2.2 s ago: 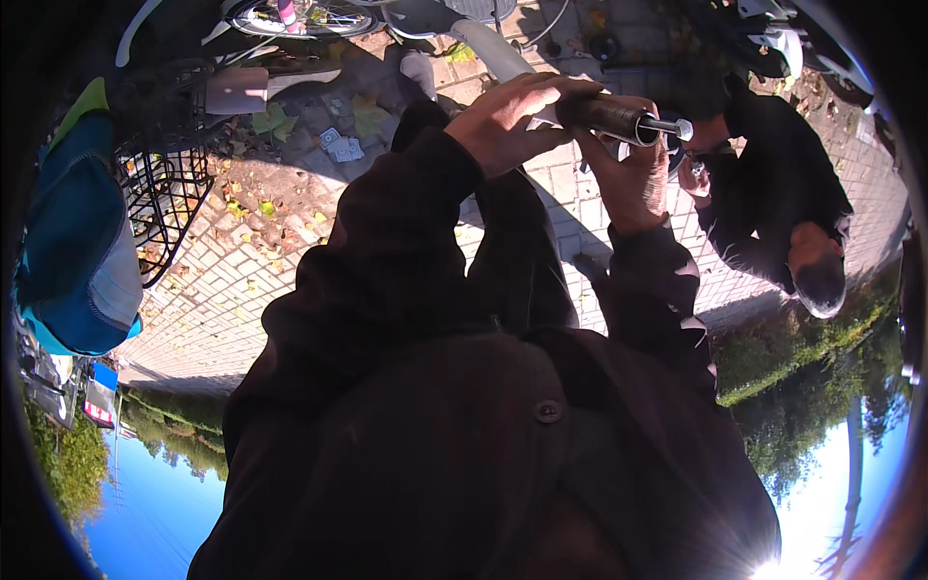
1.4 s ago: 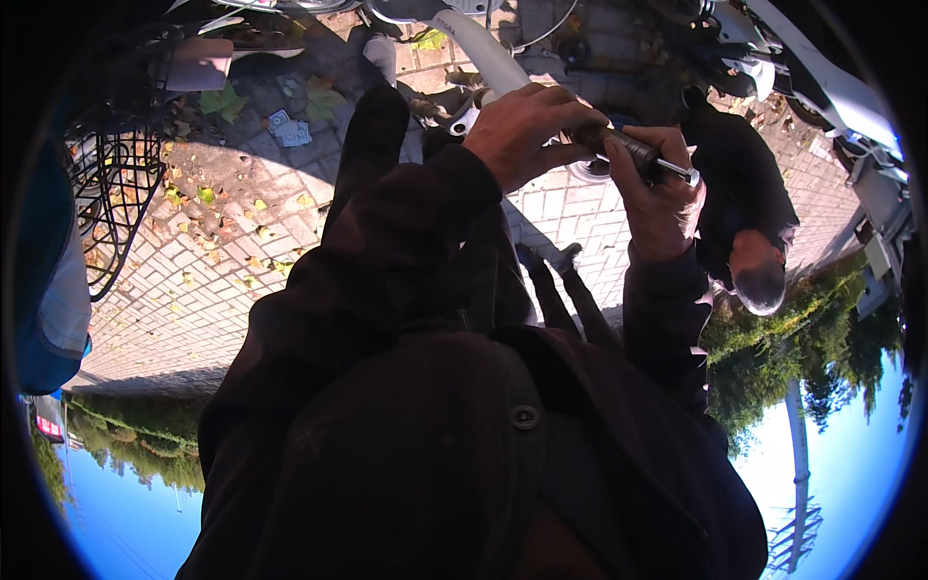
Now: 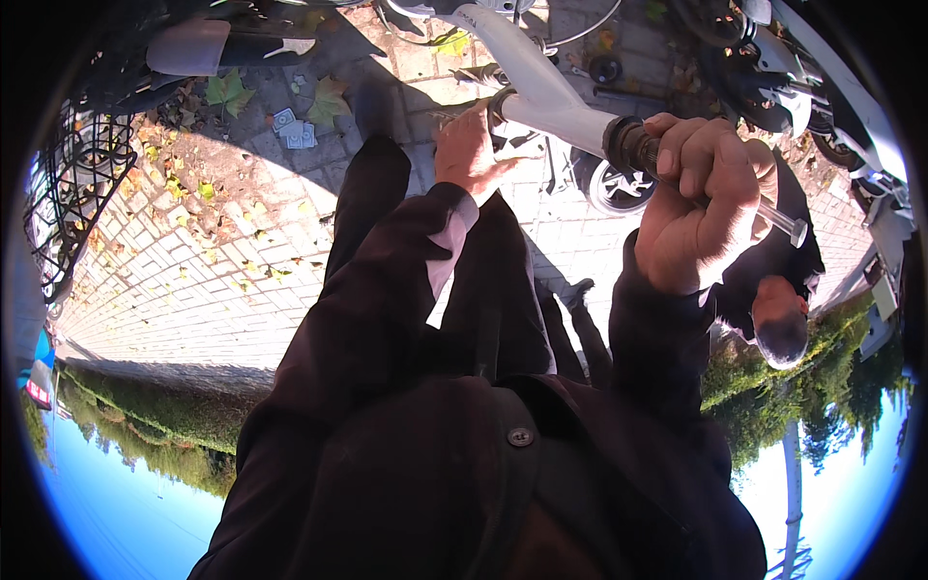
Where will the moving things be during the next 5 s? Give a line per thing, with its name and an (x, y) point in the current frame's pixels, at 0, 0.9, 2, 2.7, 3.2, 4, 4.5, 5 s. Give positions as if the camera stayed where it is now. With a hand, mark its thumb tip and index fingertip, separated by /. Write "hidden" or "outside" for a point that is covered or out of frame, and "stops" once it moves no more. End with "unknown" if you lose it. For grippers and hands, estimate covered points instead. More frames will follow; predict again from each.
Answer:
rusty stem tube with long bolt: (693, 168) (697, 172) (712, 170) (697, 195) stops
scooter front fork: (486, 113) (496, 109) (502, 102) (504, 78) (481, 82) (473, 87) (485, 86) (494, 90)
double-ended multi-socket wrench: (552, 162) (552, 162) (552, 162) (552, 162) (552, 162) (552, 162) (647, 170) (697, 263)
left hand: (523, 155)/(494, 102) (502, 153)/(502, 117) (487, 128)/(483, 111) (463, 109)/(457, 90) (455, 94)/(451, 71) (442, 94)/(436, 79) (464, 88)/(455, 68) (476, 79)/(488, 78)
right hand: (738, 154)/(717, 173) (773, 173)/(740, 206) (777, 129)/(745, 171) (568, 143)/(574, 148) (563, 142)/(575, 142) (586, 90)/(581, 99) (621, 142)/(617, 147) (703, 180)/(740, 195)

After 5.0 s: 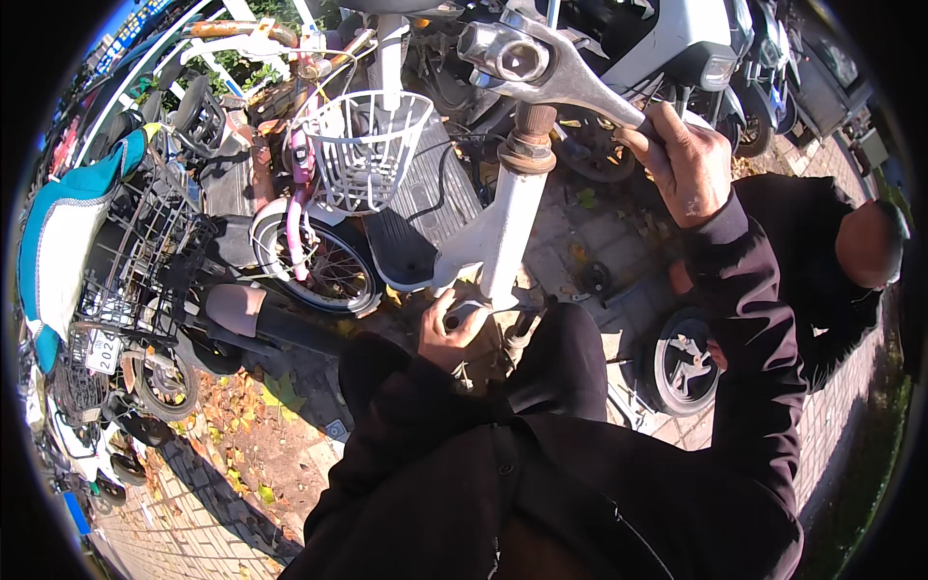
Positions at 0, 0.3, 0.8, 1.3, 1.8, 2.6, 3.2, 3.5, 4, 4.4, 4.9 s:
rusty stem tube with long bolt: (536, 116) (536, 116) (536, 116) (536, 116) (536, 116) (536, 116) (536, 116) (536, 116) (539, 80) (531, 75) (476, 12)
double-ended multi-socket wrench: (597, 99) (594, 106) (685, 146) (647, 128) (643, 149) (623, 145) (625, 119) (638, 121) (658, 194) (593, 249) (597, 331)
left hand: (477, 323)/(483, 311) (479, 320)/(482, 306) (478, 320)/(461, 293) (472, 309)/(466, 303) (477, 313)/(464, 295) (470, 309)/(459, 300) (470, 308)/(463, 298) (457, 283)/(454, 267) (583, 83)/(563, 111) outside outside
right hand: (616, 146)/(651, 125) (613, 147)/(640, 131) (695, 165)/(686, 226) (633, 128)/(655, 175) (637, 162)/(666, 215) (625, 152)/(655, 121) (618, 131)/(645, 105) (626, 139)/(657, 120) (618, 212)/(620, 251) (574, 273)/(568, 300) (589, 351)/(597, 361)

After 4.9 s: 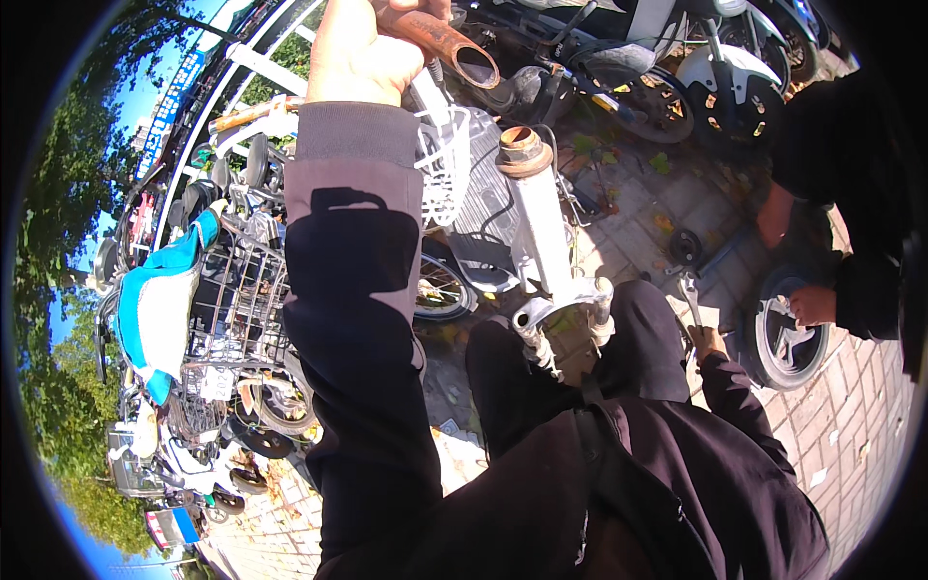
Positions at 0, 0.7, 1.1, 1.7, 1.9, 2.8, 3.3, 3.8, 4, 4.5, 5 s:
rusty stem tube with long bolt: (432, 35) (386, 74) (437, 200) (442, 197) (440, 169) (477, 106) (466, 165) (418, 211) (405, 227) (412, 193) (498, 397)
double-ended multi-socket wrench: (693, 304) (697, 353) stops
left hand: outside (327, 2)/outside (384, 111)/(461, 182) (379, 100)/(437, 117) (392, 93)/(437, 101) (488, 94)/(483, 86) (420, 97)/(471, 113) (454, 197)/(471, 167) (462, 214)/(470, 178) (496, 219)/(498, 186) (552, 430)/(560, 401)
right hand: (689, 326)/(699, 336) (696, 276)/(698, 268) (399, 29)/(409, 32) (417, 75)/(420, 81) (429, 75)/(423, 88) (453, 80)/(452, 93) (477, 50)/(478, 65) (420, 54)/(424, 62) (391, 88)/(391, 91) (427, 75)/(428, 73) (575, 359)/(581, 329)

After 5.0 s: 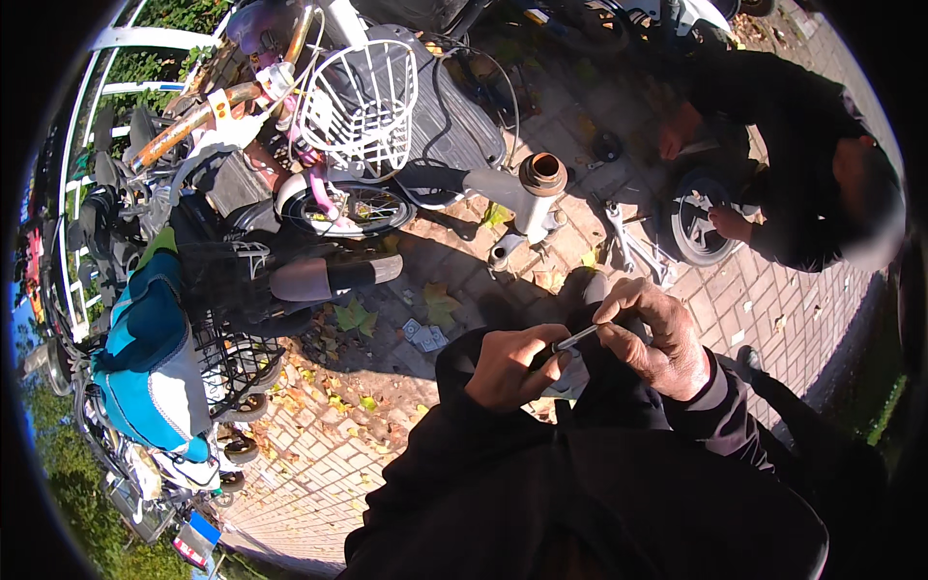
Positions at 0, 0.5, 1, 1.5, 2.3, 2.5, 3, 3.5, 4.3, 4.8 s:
rusty stem tube with long bolt: (548, 352) (561, 402) (604, 331) (612, 320) (601, 247) (592, 226) (599, 212) (596, 221) (587, 235) (598, 253)
left hand: (569, 356)/(568, 335) (583, 420)/(572, 381) (620, 362)/(603, 333) (623, 350)/(608, 320) (628, 272)/(588, 241) (616, 259)/(590, 220) (606, 256)/(589, 213) (612, 281)/(575, 212) (614, 290)/(576, 222) (611, 293)/(573, 228)
right hand: (601, 337)/(602, 319) (599, 396)/(601, 377) (642, 300)/(639, 282) (639, 294)/(632, 260) (627, 225)/(588, 169) (617, 227)/(573, 156) (618, 170)/(587, 147) (646, 184)/(624, 145) (637, 223)/(601, 173) (623, 236)/(579, 187)

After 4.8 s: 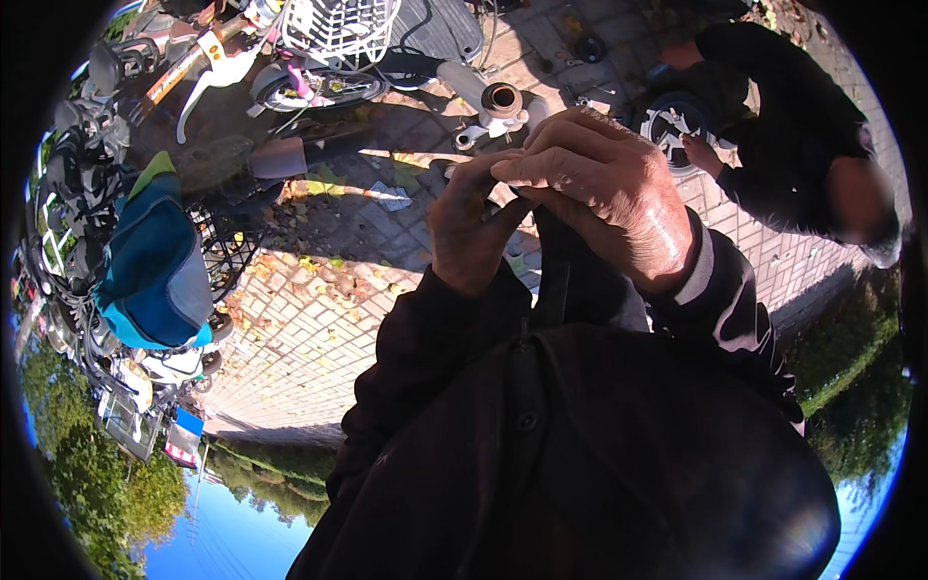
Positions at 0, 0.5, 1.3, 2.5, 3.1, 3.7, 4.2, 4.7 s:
rusty stem tube with long bolt: (522, 186) (476, 76) (508, 86) (499, 81) (470, 81) (440, 106) stops
adjustable wrench: (610, 150) (610, 150) (610, 150) (610, 150) (610, 150) (610, 150) (603, 151) (619, 194)
left hand: (536, 206)/(513, 158) (514, 64)/(503, 28) (514, 86)/(503, 52) (511, 96)/(501, 75) (510, 60)/(493, 68) (437, 65)/(437, 108) (466, 61)/(458, 87) (429, 64)/(436, 104)
right hand: (535, 185)/(504, 160) outside/(508, 7) (522, 37)/(511, 43) (518, 62)/(511, 48) (654, 140)/(649, 126) (598, 173)/(595, 177) (596, 148)/(599, 150) (623, 190)/(614, 190)

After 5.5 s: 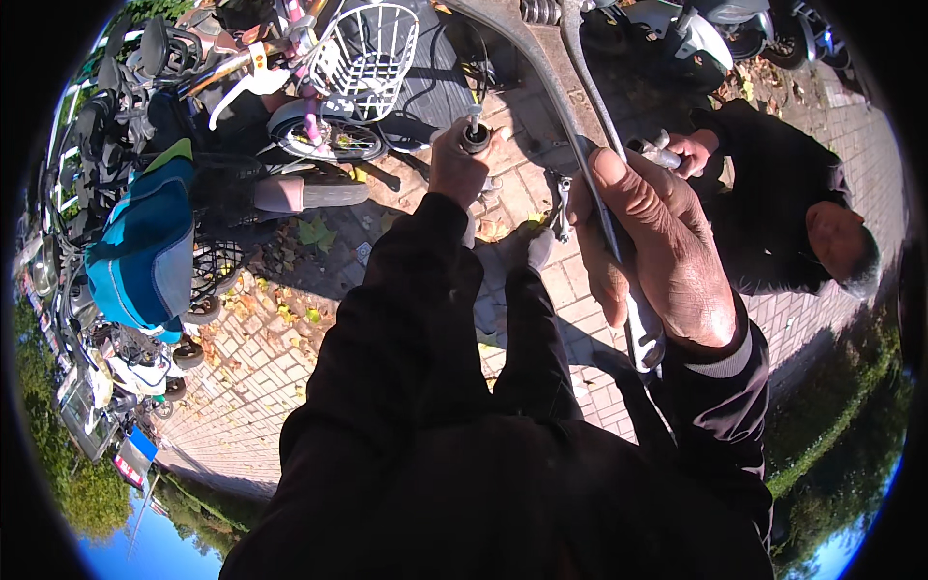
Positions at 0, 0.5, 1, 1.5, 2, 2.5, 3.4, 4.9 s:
rusty stem tube with long bolt: (474, 136) (489, 138) (470, 137) (429, 132) (429, 141) (453, 140) (487, 139) (498, 142)
adjustable wrench: (587, 130) (538, 175) (531, 188) (591, 285) (580, 237) stops
ball-peen hammer with metal handle: (655, 152) (655, 152) (655, 152) (655, 152) (655, 152) (635, 147) (515, 146) (445, 138)
left hand: (503, 138)/(487, 140) (513, 142)/(501, 137) (496, 140)/(482, 141) (468, 121)/(461, 144) (454, 122)/(452, 142) (485, 134)/(476, 141) (504, 152)/(501, 121) (513, 145)/(500, 136)
right hand: (622, 158)/(577, 227) (546, 188)/(527, 246) (544, 222)/(520, 257) (589, 281)/(587, 292) (617, 242)/(624, 235) (638, 164)/(645, 147) (560, 211)/(575, 193) (534, 190)/(560, 189)

